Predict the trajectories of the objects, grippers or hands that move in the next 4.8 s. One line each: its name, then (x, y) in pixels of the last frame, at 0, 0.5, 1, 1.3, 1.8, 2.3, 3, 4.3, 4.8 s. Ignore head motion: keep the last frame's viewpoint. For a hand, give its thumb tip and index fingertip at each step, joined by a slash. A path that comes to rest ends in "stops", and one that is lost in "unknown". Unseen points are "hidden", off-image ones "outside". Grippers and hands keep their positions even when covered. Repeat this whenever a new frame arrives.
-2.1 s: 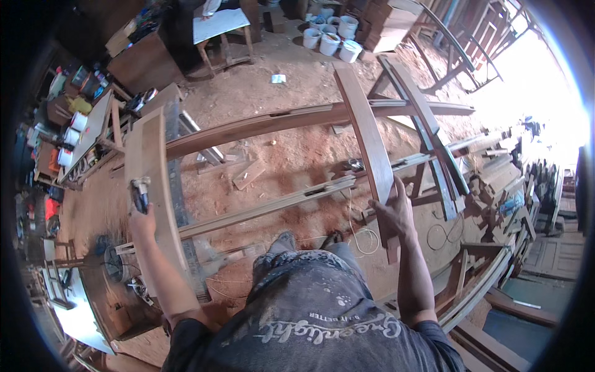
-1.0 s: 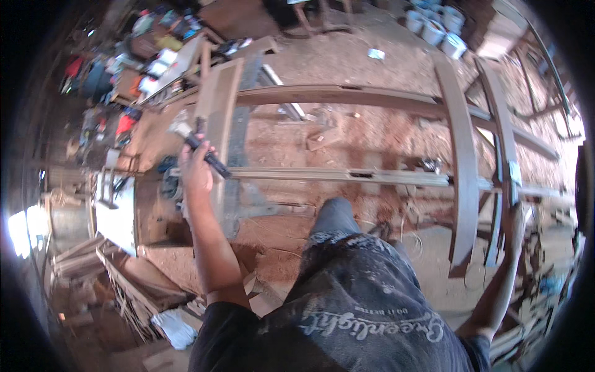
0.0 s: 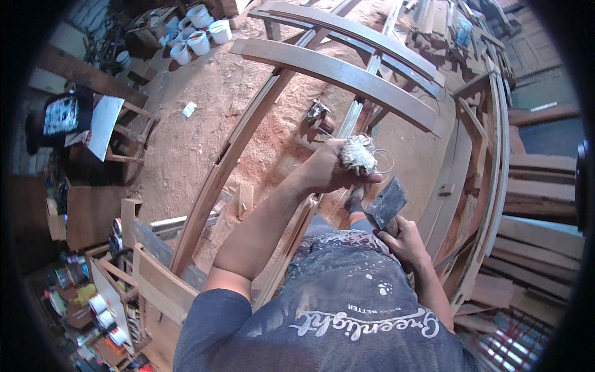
chisel with frayed pale handle end: (358, 156) (358, 168) (356, 165) (357, 169) (340, 167) (339, 166) (329, 155) (318, 152) (336, 161)
dark steel hatchet: (387, 205) (405, 196) (442, 183) (438, 174) (485, 179) (519, 183) (408, 134) (470, 131) (479, 157)
left hand: (376, 185)/(372, 167) (372, 196)/(359, 180) (370, 190)/(359, 176) (371, 197)/(361, 181) (357, 194)/(346, 182) (355, 190)/(345, 179) (346, 173)/(338, 169) (347, 171)/(331, 168) (355, 183)/(347, 171)
right hand: (380, 232)/(384, 221) (396, 218)/(393, 222) (418, 205)/(413, 193) (417, 200)/(415, 186) (428, 198)/(424, 172) (406, 192)/(415, 170) (387, 165)/(391, 156) (432, 156)/(418, 158) (444, 181)/(429, 180)

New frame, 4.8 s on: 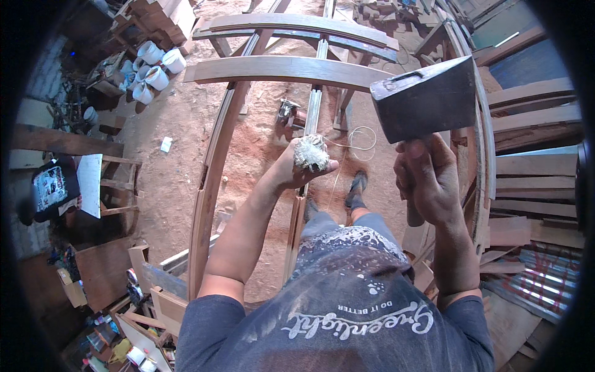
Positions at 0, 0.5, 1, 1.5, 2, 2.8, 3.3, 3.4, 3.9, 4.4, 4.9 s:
chisel with frayed pale handle end: (311, 153) (310, 177) (298, 162) (305, 168) (301, 153) (310, 175) (302, 154) (302, 155) (309, 147) (318, 155) (306, 171)
dark steel hatchet: (424, 102) (336, 164) (348, 125) (327, 142) (328, 130) (318, 161) (399, 152) (416, 162) (416, 170) (444, 110) (342, 150)
left hand: (335, 169)/(324, 160) (330, 172)/(333, 154) (324, 172)/(313, 166) (320, 161)/(325, 151) (316, 152)/(320, 134) (317, 157)/(326, 154) (326, 154)/(313, 156) (329, 155)/(318, 162) (338, 157)/(327, 149) (339, 165)/(331, 160) (328, 172)/(326, 163)
right hand: (414, 140)/(400, 144) (342, 190)/(352, 171) (351, 149)/(358, 144) (337, 174)/(347, 161) (335, 163)/(341, 158) (340, 185)/(347, 175) (384, 177)/(384, 185) (401, 183)/(399, 194) (407, 190)/(403, 205) (384, 166)/(381, 151) (352, 177)/(355, 167)

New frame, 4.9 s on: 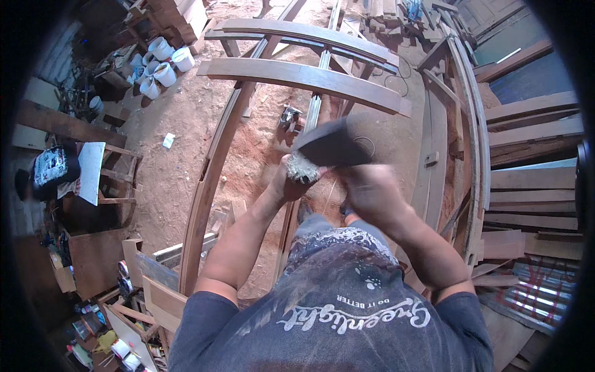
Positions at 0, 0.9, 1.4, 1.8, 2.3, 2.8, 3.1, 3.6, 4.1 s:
chisel with frayed pale handle end: (302, 168) (297, 200) (288, 144) (281, 143) (303, 168) (286, 146) (289, 163) (294, 171) (290, 137)
dark steel hatchet: (335, 144) (329, 157) (389, 153) (403, 141) (316, 157) (367, 97) (391, 76) (347, 139) (395, 123)
left hand: (323, 170)/(321, 162) (311, 187)/(309, 186) (311, 143)/(304, 147) (314, 145)/(302, 152) (318, 161)/(315, 155) (314, 153)/(304, 149) (315, 167)/(304, 168) (316, 175)/(307, 177) (316, 136)/(313, 143)
right hand: (344, 169)/(347, 161) (335, 178)/(344, 174) (382, 170)/(377, 184) (397, 163)/(389, 179) (339, 173)/(344, 161) (352, 137)/(341, 138) (363, 132)/(352, 129) (327, 164)/(327, 152) (382, 146)/(378, 161)

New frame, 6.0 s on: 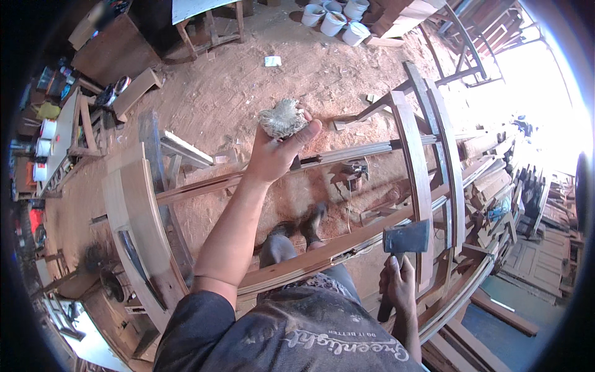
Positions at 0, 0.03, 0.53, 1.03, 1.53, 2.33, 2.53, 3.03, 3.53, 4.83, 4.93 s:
chisel with frayed pale handle end: (284, 121) (284, 120) (279, 134) (280, 138) (289, 138) (296, 136) (296, 146) (282, 157) (283, 155) (299, 139) (299, 139)
dark steel hatchet: (405, 238) (407, 233) (375, 137) (361, 120) (371, 112) (368, 53) (314, 104) (310, 92) (374, 72) (384, 113) (381, 110)
left hand: (315, 122)/(308, 122) (315, 121)/(308, 122) (307, 129)/(298, 135) (312, 131)/(301, 136) (321, 134)/(309, 136) (324, 133)/(315, 135) (326, 133)/(319, 121) (309, 145)/(304, 133) (314, 151)/(306, 139) (329, 134)/(316, 139) (329, 133)/(317, 138)
right hand: (392, 257)/(388, 264) (394, 251)/(391, 259) (378, 162)/(377, 167) (365, 144)/(364, 149) (374, 136)/(367, 142) (365, 90)/(359, 97) (336, 120)/(351, 114) (335, 123)/(354, 120) (337, 132)/(341, 122) (388, 132)/(386, 149) (387, 130)/(384, 147)

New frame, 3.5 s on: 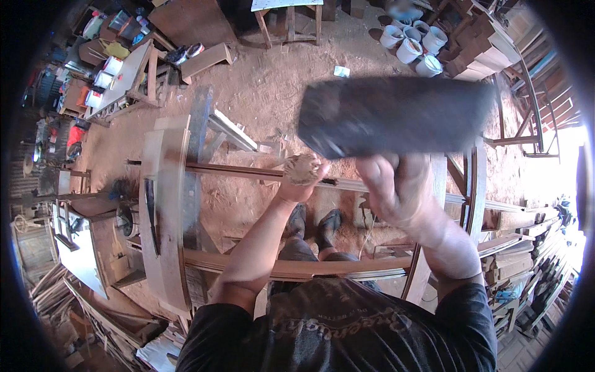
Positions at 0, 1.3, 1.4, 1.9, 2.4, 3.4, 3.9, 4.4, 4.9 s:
chisel with frayed pale handle end: (302, 168) (321, 158) (321, 159) (317, 168) (295, 170) (311, 163) (321, 161) (328, 171) (326, 181)
dark steel hatchet: (392, 117) (408, 159) (406, 155) (341, 122) (347, 117) (415, 153) (416, 149) (424, 114) (371, 152)
left hand: (331, 174)/(328, 161) (349, 163)/(338, 163) (350, 162)/(339, 163) (342, 171)/(342, 154) (330, 175)/(328, 157) (338, 165)/(331, 167) (349, 161)/(341, 163) (354, 171)/(349, 168) (349, 178)/(348, 161)
right hand: (333, 167)/(349, 157) (404, 180)/(399, 195) (403, 177)/(398, 192) (352, 156)/(372, 150) (357, 167)/(366, 153) (408, 176)/(401, 188) (412, 172)/(408, 191) (402, 153)/(398, 162) (357, 188)/(377, 169)

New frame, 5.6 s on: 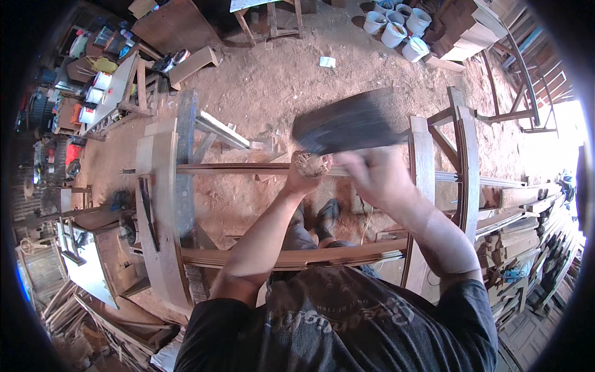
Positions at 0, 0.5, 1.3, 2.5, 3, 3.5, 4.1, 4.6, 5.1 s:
chisel with frayed pale handle end: (311, 165) (276, 150) (283, 175) (301, 163) (299, 159) (276, 154) (326, 216) (337, 244) (407, 244)
dark steel hatchet: (347, 124) (393, 134) (297, 134) (336, 93) (333, 138) (438, 247) (423, 209) (428, 198) (462, 198)
wide curved wooden plank with tenons: (423, 195) (423, 195) (423, 195) (423, 195) (423, 195) (423, 195) (407, 221) (410, 203) (450, 196)
left hand: (326, 160)/(328, 149) (306, 148)/(296, 154) (310, 162)/(308, 151) (327, 159)/(326, 149) (311, 152)/(313, 147) (307, 150)/(294, 159) (354, 218)/(342, 218) (365, 235)/(355, 234) (426, 248)/(424, 243)
right hand: (334, 158)/(353, 164) (388, 155)/(384, 174) (315, 158)/(344, 153) (320, 155)/(344, 142) (339, 174)/(356, 174) (404, 264)/(419, 258) (414, 231)/(425, 225) (421, 228)/(433, 214) (459, 218)/(465, 213)

